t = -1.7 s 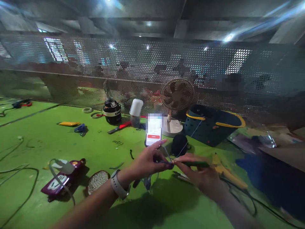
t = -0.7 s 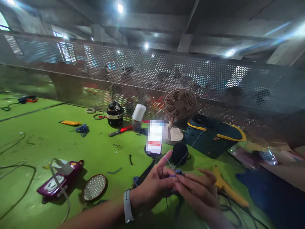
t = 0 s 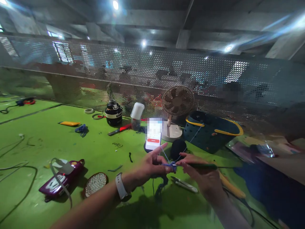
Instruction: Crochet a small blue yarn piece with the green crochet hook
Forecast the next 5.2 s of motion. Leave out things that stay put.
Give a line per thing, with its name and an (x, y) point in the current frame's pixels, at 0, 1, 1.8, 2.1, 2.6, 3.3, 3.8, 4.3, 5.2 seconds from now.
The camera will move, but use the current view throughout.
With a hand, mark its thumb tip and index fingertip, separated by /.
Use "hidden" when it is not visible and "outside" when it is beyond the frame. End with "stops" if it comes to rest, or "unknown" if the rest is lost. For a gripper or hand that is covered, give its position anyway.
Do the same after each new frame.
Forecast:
green crochet hook: (203, 166) (195, 166) (190, 160) (191, 158) (190, 167) hidden hidden (196, 152) (209, 158)
blue crocheted yarn piece: (167, 173) (164, 172) (164, 174) (164, 174) (160, 172) (187, 177) (187, 180) (186, 181) (181, 168)
left hand: (172, 170)/(168, 144) (175, 168)/(159, 139) (174, 172)/(157, 143) (172, 174)/(159, 145) (174, 171)/(159, 138) (159, 154)/(165, 157) (167, 145)/(178, 138) (145, 131)/(169, 132) (185, 163)/(183, 141)
right hand: (181, 164)/(181, 164) (176, 162)/(174, 161) (179, 157)/(177, 158) (180, 157)/(180, 157) (172, 164)/(170, 162) (189, 152)/(184, 150) (189, 153)/(186, 152) (192, 154)/(188, 153) (194, 154)/(189, 152)

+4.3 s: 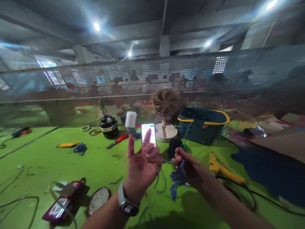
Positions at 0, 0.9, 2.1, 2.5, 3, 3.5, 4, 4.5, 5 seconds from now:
green crochet hook: (184, 148) (195, 151) (194, 157) (197, 166) (193, 156) (192, 154) (193, 153) (192, 151) (193, 154)
blue crocheted yarn piece: (179, 177) (172, 166) (165, 163) (166, 170) (163, 173) (161, 174) (162, 177) (163, 177) (165, 171)
left hand: (133, 138)/(157, 134) (175, 160)/(172, 140) (174, 158)/(165, 138) (175, 159)/(170, 142) (173, 162)/(162, 137) (170, 165)/(164, 139) (169, 169)/(167, 140) (167, 168)/(171, 142) (175, 166)/(159, 135)
right hand: (180, 150)/(178, 150) (181, 150)/(178, 150) (176, 154)/(176, 151) (177, 159)/(175, 156) (178, 154)/(177, 152) (181, 153)/(180, 153) stops

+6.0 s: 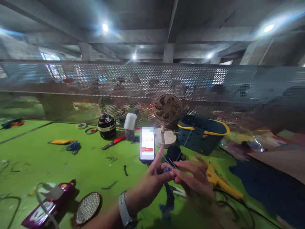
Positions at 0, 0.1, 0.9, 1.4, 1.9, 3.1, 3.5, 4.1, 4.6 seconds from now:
green crochet hook: (187, 173) (187, 174) (194, 171) (198, 170) (194, 165) (202, 168) (201, 170) (198, 158) (191, 166)
blue crocheted yarn piece: (168, 186) (168, 187) (164, 184) (158, 185) (161, 183) (162, 184) (166, 188) (166, 182) (170, 171)
left hand: (176, 172)/(161, 145) (177, 174)/(163, 146) (174, 168)/(161, 142) (165, 173)/(169, 151) (172, 175)/(170, 149) (174, 164)/(175, 169) (177, 169)/(177, 177) (177, 169)/(175, 178) (171, 167)/(174, 170)
right hand: (176, 172)/(173, 170) (177, 174)/(173, 171) (177, 171)/(172, 167) (187, 171)/(182, 167) (186, 162)/(182, 162) (186, 159)/(183, 157) (188, 160)/(183, 159) (188, 151)/(182, 153) (174, 161)/(178, 168)

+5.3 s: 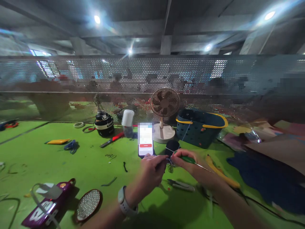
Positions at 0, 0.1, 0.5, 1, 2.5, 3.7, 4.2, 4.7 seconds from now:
green crochet hook: (188, 159) (188, 159) (187, 161) (192, 154) (190, 157) (181, 158) (176, 167) (173, 167)
blue crocheted yarn piece: (169, 164) (169, 164) (169, 163) (168, 164) (171, 170) (167, 165) (165, 181) (155, 179)
left hand: (166, 160)/(171, 160) (166, 160)/(171, 160) (165, 159)/(170, 159) (165, 161)/(168, 146) (169, 175)/(177, 152) (157, 162)/(159, 160) (160, 170)/(158, 169) (147, 170)/(148, 173)
right hand: (171, 156)/(174, 162) (171, 155)/(174, 161) (170, 158)/(173, 163) (177, 151)/(180, 155) (177, 149)/(180, 158) (168, 155)/(166, 157) (162, 166)/(161, 166) (162, 173)/(160, 167)

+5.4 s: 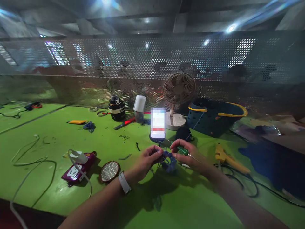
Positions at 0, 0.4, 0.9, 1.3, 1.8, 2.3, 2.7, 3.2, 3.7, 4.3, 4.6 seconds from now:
blue crocheted yarn piece: (168, 162) (169, 163) (171, 156) (171, 156) (176, 156) (168, 159) (164, 157) (168, 161) (168, 158) (166, 154) (167, 150)
left hand: (164, 151)/(163, 151) (166, 153)/(164, 155) (167, 156)/(166, 151) (172, 164)/(166, 155) (178, 179)/(180, 165) (169, 162)/(167, 152) (165, 151)/(163, 151) (161, 148)/(164, 154) (160, 150)/(160, 154) (157, 146)/(158, 146) (162, 154)/(160, 147)
right hand: (173, 155)/(172, 151) (171, 156)/(170, 153) (177, 151)/(176, 151) (176, 152)/(176, 151) (176, 147)/(180, 144) (171, 149)/(173, 149) (168, 154)/(170, 151) (171, 151)/(171, 150) (171, 150)/(172, 149) (173, 147)/(172, 147) (174, 144)/(174, 143)

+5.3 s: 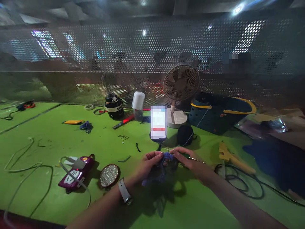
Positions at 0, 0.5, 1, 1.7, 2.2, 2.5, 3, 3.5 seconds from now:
green crochet hook: (184, 155) (184, 156) (184, 160) (176, 160) (176, 160) (176, 160) hidden hidden
blue crocheted yarn piece: (167, 162) (165, 165) (161, 170) (162, 160) (159, 157) (152, 157) (145, 168) (166, 174)
white thread snips: hidden hidden hidden (194, 167) (195, 166) (200, 158) (171, 164) (183, 152)
left hand: (164, 155)/(164, 158) (167, 157)/(165, 157) (168, 159)/(166, 158) (162, 156)/(161, 150) (157, 149)/(156, 142) (149, 144)/(151, 142) (138, 139)/(144, 150) (171, 165)/(173, 161)
right hand: (173, 150)/(170, 153) (171, 155)/(170, 157) (172, 155)/(168, 156) (187, 144)/(189, 152) (197, 173)/(195, 169) (196, 162)/(192, 159) (158, 169)/(161, 168) (172, 153)/(175, 156)

